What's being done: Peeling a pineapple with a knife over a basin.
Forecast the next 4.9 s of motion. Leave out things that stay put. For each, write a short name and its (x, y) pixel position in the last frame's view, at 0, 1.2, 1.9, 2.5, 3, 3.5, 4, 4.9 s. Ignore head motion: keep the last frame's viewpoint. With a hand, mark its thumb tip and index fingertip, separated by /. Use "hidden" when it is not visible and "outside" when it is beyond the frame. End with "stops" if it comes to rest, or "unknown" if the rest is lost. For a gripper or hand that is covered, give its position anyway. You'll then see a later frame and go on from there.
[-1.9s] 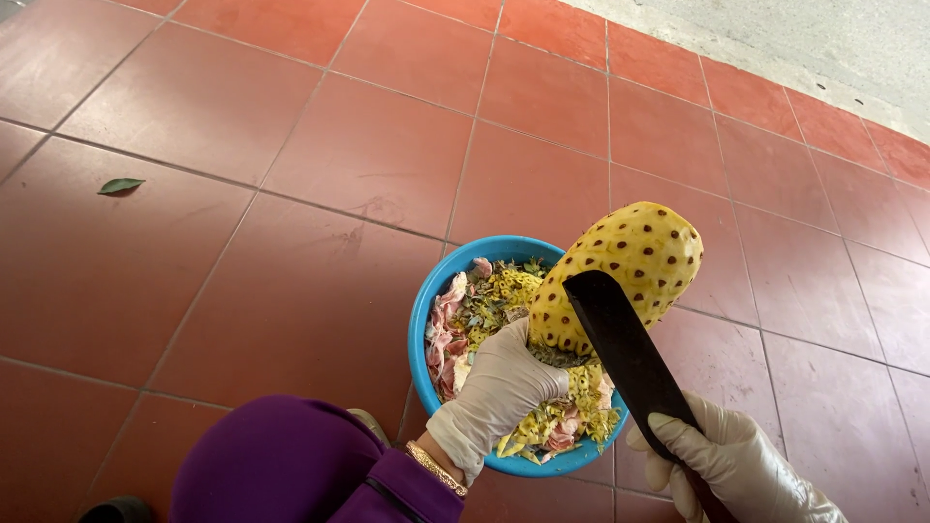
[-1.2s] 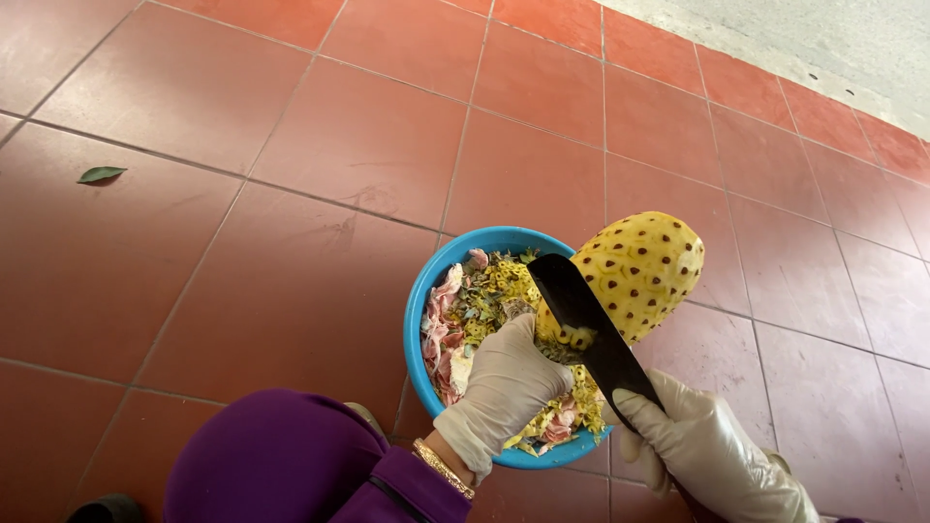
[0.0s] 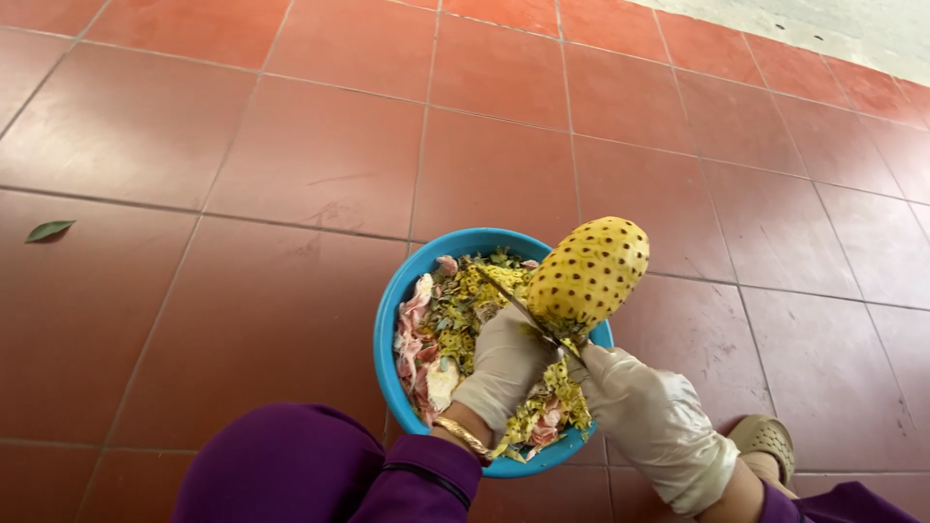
peeled yellow pineapple: (587, 276) (632, 292) (623, 304) (605, 298) (621, 297) (629, 320) (611, 318) (626, 307)
dark knife with wooden handle: (558, 338) (628, 367) (609, 368) (608, 366) (666, 401) (635, 392) (582, 373) (676, 404)
left hand: (559, 343)/(550, 335) (564, 383)/(576, 361) (567, 388)/(569, 371) (566, 382)/(557, 375) (569, 386)/(573, 365) (568, 405)/(572, 374) (578, 404)/(566, 393) (587, 404)/(580, 406)
right hand: (590, 375)/(595, 381) (628, 382)/(627, 418) (604, 382)/(621, 421) (615, 395)/(627, 418) (669, 418)/(668, 454) (632, 404)/(644, 443) (594, 398)/(595, 393) (677, 416)/(671, 460)

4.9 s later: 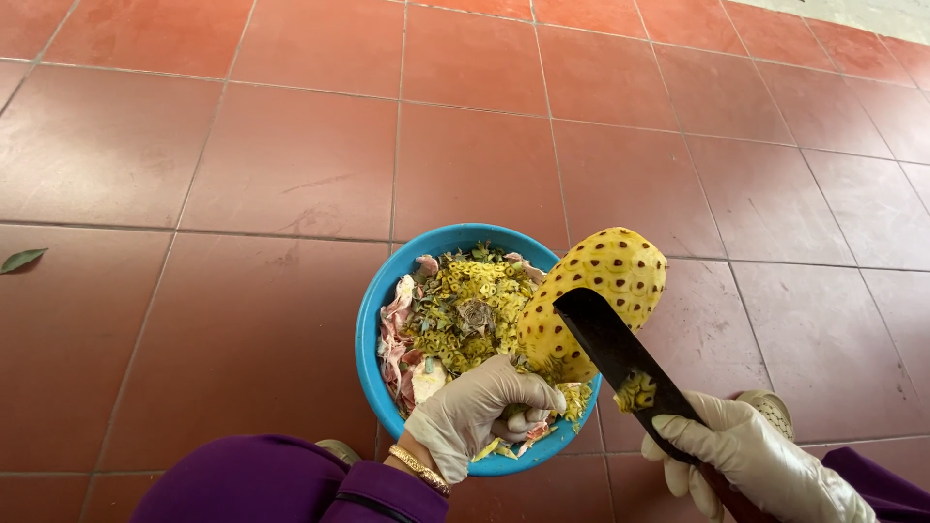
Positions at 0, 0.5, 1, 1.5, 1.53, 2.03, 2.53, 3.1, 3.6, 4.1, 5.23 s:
peeled yellow pineapple: (594, 301) (585, 300) (588, 306) (545, 283) (545, 282) (557, 279) (583, 296) (546, 274) (518, 245) (507, 240) (441, 206)
dark knife with wooden handle: (654, 397) (618, 382) (587, 378) (578, 369) (587, 366) (588, 368) (562, 363) (603, 363) (594, 399) (596, 396) (579, 401)
left hand: (560, 405)/(553, 408) (548, 406)/(535, 408) (559, 406)/(536, 415) (523, 378)/(520, 352) (521, 375)/(517, 347) (517, 371)/(504, 351) (536, 386)/(519, 362) (526, 360)/(524, 318) (497, 331)/(497, 297) (486, 330)/(483, 311) (462, 309)/(427, 288)
right hand: (654, 409)/(651, 454) (607, 385)/(625, 426) (578, 386)/(591, 420) (581, 396)/(591, 415) (588, 390)/(594, 412) (587, 383)/(591, 411) (558, 373)/(570, 402) (602, 388)/(602, 417) (707, 460)/(639, 449) (708, 463)/(648, 433) (593, 444)/(585, 388)

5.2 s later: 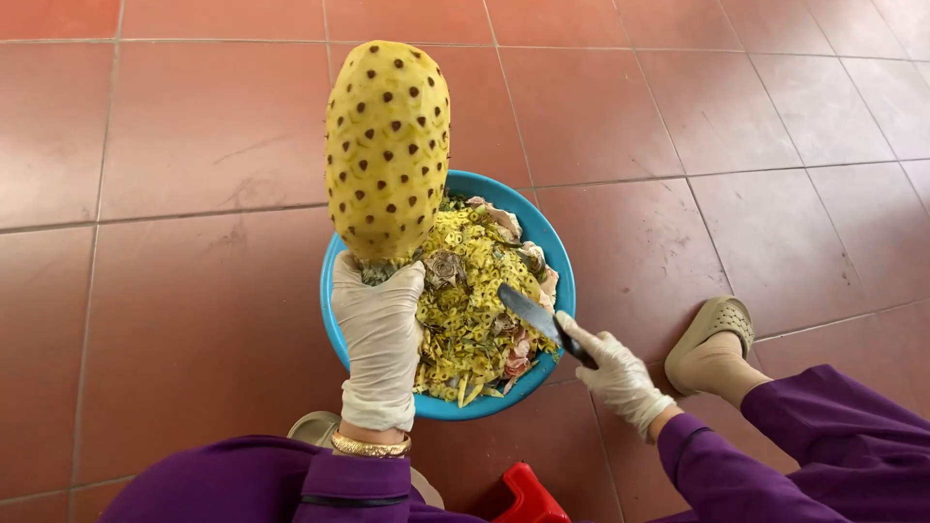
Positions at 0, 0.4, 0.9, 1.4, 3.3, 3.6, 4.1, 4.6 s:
peeled yellow pineapple: (387, 151) (404, 147) (403, 146) (338, 154) (422, 179) (475, 236) (590, 299) (585, 262)
dark knife with wooden handle: (559, 334) (569, 350) (662, 363) (620, 384) (574, 286) (599, 270) (647, 324) (623, 299)
left hand: (428, 261)/(387, 244) (443, 256)/(402, 245) (445, 264)/(402, 250) (406, 285)/(363, 264) (411, 317)/(394, 259) (456, 382)/(460, 338) (493, 387)/(486, 325) (468, 281)/(398, 168)
right hand: (577, 372)/(565, 321) (580, 381)/(562, 340) (678, 403)/(657, 347) (647, 404)/(605, 362) (590, 293)/(589, 256) (618, 224)/(539, 255) (717, 263)/(579, 267) (664, 283)/(578, 273)

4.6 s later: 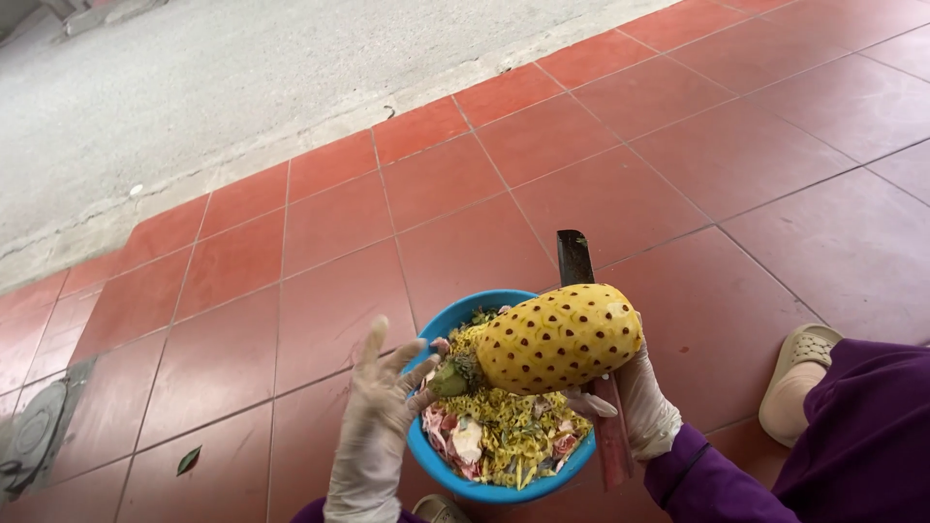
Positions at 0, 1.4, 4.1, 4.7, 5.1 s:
peeled yellow pineapple: (552, 340) (390, 346) (385, 365) (383, 359) (395, 364)
dark knife with wooden handle: (594, 360) (485, 385) (472, 386) (488, 415) (495, 417)
left hand: (403, 372)/(381, 320) (320, 359)/(338, 338) (305, 372)/(340, 336) (307, 367)/(338, 341) (316, 363)/(361, 344)
right hand: (615, 339)/(558, 349) (496, 411)/(504, 417) (486, 394)/(459, 446) (501, 438)/(504, 422) (508, 441)/(517, 407)

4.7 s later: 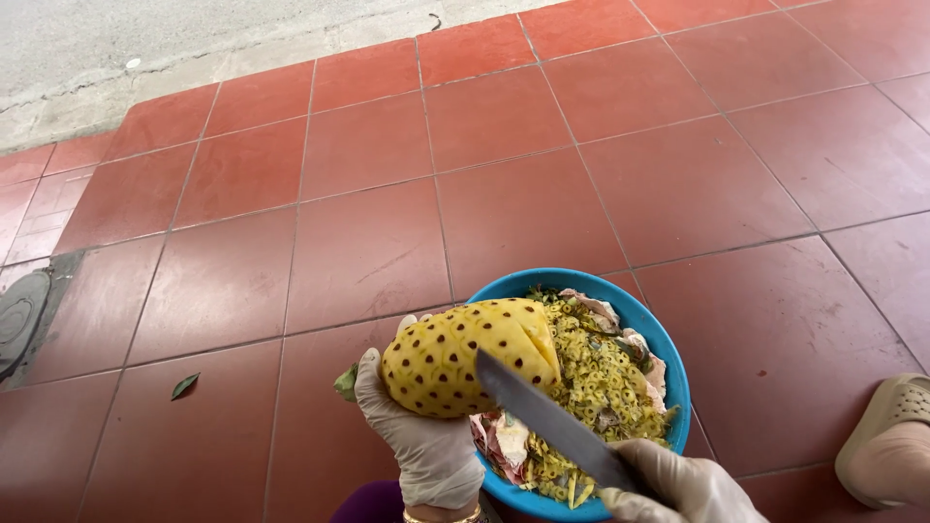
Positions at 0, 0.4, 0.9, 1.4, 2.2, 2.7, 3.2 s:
peeled yellow pineapple: (468, 357) (479, 363) (499, 379) (507, 382) (521, 386) (522, 394) (486, 368)
dark knife with wooden handle: (581, 443) (584, 442) (593, 449) (587, 452) (629, 441) (611, 441) hidden
left hand: (374, 357)/(406, 320) (379, 349)/(431, 325) (411, 342)/(468, 321) (423, 343)/(472, 326) (429, 338)/(457, 329) (433, 339)/(464, 329) (388, 361)/(423, 329)
right hand: (606, 483)/(598, 452) (609, 484)/(608, 432) (618, 493)/(615, 452) (614, 492)/(593, 477) (681, 497)/(624, 514) (657, 486)/(601, 503) unknown

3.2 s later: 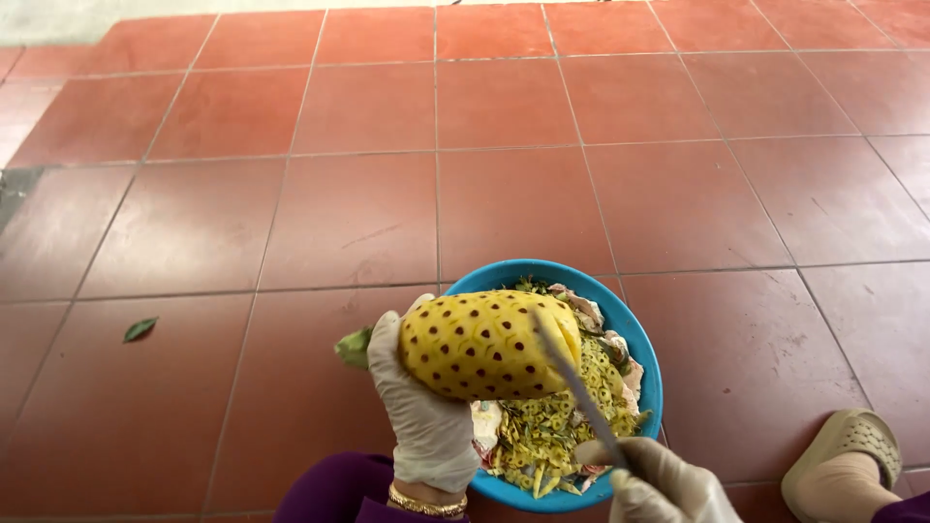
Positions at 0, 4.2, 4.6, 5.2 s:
peeled yellow pineapple: (487, 344) (476, 369) (476, 367) (432, 383)
left hand: (388, 322)/(424, 296) (372, 351)/(423, 307) (412, 365)/(424, 312) (360, 374)/(375, 340)

